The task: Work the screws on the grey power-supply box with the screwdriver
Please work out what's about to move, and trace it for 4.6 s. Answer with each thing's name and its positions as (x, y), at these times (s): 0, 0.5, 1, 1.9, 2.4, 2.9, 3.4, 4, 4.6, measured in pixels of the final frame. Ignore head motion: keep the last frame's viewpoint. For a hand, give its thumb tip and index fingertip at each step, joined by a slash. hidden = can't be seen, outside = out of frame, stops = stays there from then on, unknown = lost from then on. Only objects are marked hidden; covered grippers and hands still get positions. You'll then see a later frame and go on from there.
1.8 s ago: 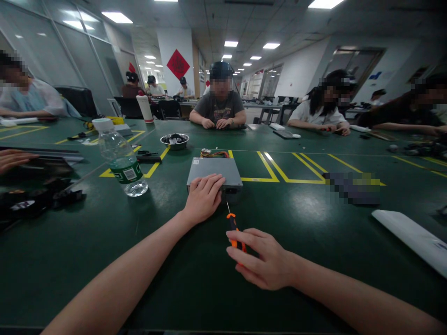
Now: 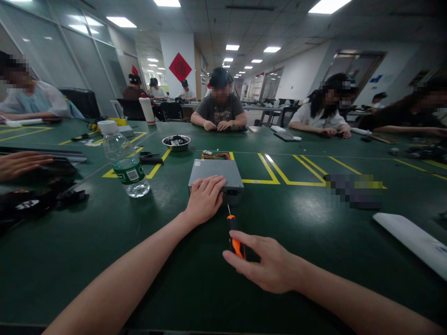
orange and black screwdriver: (233, 226) (235, 226) (242, 222) (241, 216) (235, 217) (236, 219) (234, 223) (232, 223) (230, 221)
right hand: (242, 266)/(229, 254) (243, 264)/(235, 250) (244, 242)/(238, 239) (243, 225)/(235, 224) (241, 232)/(233, 225) (240, 234)/(230, 228) (238, 243)/(226, 231) (235, 245)/(225, 237) (228, 238)/(219, 230)

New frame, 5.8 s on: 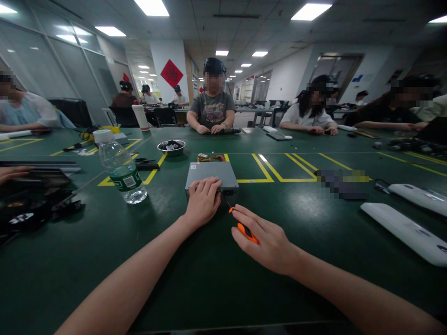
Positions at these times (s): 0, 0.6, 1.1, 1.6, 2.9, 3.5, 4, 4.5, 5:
orange and black screwdriver: (237, 218) (252, 218) (255, 212) (255, 212) (249, 218) (251, 215) (252, 215) (251, 217) (247, 219)
right hand: (241, 236)/(234, 232) (256, 232)/(253, 232) (260, 226)/(256, 226) (257, 223)/(254, 224) (250, 234)/(239, 228) (250, 230)/(245, 228) (250, 228)/(244, 226) (249, 230)/(240, 227) (246, 234)/(237, 230)

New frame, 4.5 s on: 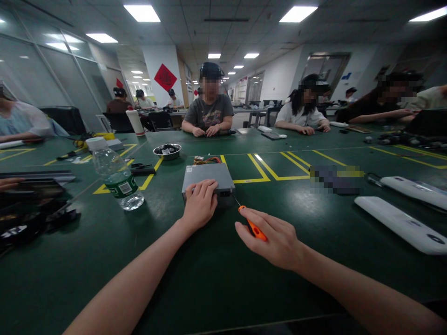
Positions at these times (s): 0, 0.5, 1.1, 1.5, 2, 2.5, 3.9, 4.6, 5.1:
right hand: (246, 230)/(236, 227) (243, 234)/(233, 230) (244, 234)/(234, 233) (243, 236)/(232, 232) (244, 233)/(235, 233) (240, 242)/(229, 237) (251, 235)/(252, 221) (256, 241)/(241, 231) (252, 224)/(245, 216)

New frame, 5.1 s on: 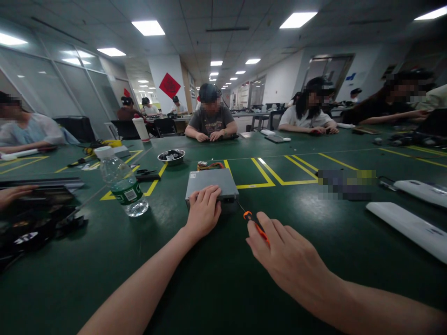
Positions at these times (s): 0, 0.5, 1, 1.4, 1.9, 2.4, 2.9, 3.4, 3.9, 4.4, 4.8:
orange and black screwdriver: (252, 221) (255, 231) (253, 235) stops
left hand: (218, 202)/(222, 191) (219, 203)/(221, 191) (218, 203)/(222, 191) (218, 202)/(222, 191) (218, 202)/(222, 191) (219, 203)/(222, 191) (218, 203)/(222, 191) (219, 204)/(223, 190) (221, 207)/(230, 195) (225, 215)/(237, 205) (227, 214)/(237, 203)
right hand: (257, 233)/(250, 225) (264, 248)/(256, 234) (244, 232)/(249, 235) (249, 227)/(242, 236) (251, 228)/(244, 236) (250, 229)/(248, 235) (247, 234)/(248, 236) (247, 235)/(250, 235) (250, 231)/(246, 233) stops

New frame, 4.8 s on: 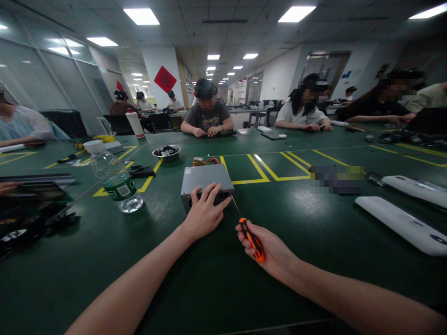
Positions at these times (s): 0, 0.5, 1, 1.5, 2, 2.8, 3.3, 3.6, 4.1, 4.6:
orange and black screwdriver: (246, 229) (247, 229) (249, 228) (251, 230) (235, 232) (235, 229) (235, 229) (231, 231) (225, 232) (228, 230)
left hand: (221, 209)/(231, 198) (220, 208)/(231, 197) (220, 209)/(231, 197) (220, 208)/(231, 196) (211, 200)/(217, 185) stops
right hand: (245, 223)/(239, 229) (246, 221)/(242, 227) (247, 221)/(243, 227) (250, 222)/(245, 231) (233, 222)/(228, 235) (234, 220)/(229, 230) (230, 224)/(230, 229) (230, 222)/(223, 229) (226, 224)/(217, 229) (228, 224)/(222, 230)

